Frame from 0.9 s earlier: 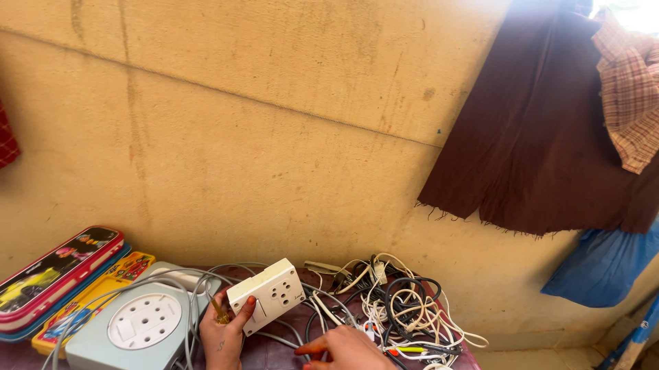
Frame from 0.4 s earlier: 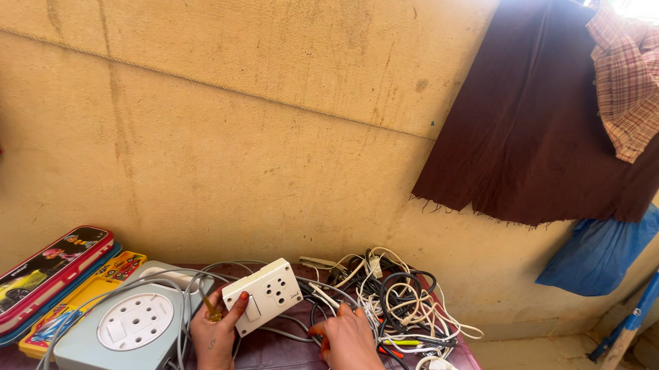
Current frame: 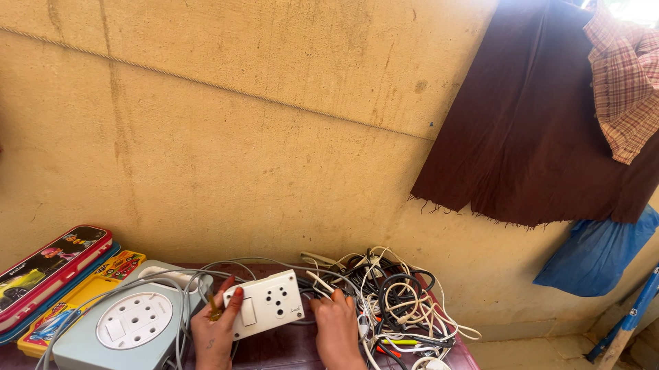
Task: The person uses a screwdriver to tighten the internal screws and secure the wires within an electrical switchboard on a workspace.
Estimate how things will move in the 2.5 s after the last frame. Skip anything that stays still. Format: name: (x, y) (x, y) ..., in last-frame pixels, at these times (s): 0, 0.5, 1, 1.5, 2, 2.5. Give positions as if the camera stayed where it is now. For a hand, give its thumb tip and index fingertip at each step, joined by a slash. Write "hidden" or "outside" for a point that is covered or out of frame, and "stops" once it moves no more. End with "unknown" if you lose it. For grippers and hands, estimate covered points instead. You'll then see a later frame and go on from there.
white switchboard box: (264, 304) (273, 312) (291, 285) (299, 273) stops
yellow screwdriver: (213, 306) (233, 303) (234, 295) (287, 313) stops
left hand: (240, 292)/(234, 280) (257, 297)/(250, 278) (247, 289)/(223, 280) (273, 324)/(279, 310) (276, 325)/(277, 314) (274, 325)/(280, 315)
right hand: (322, 315)/(318, 311) (314, 299)/(304, 291) (311, 298)/(317, 283) (317, 287)/(325, 276) stops

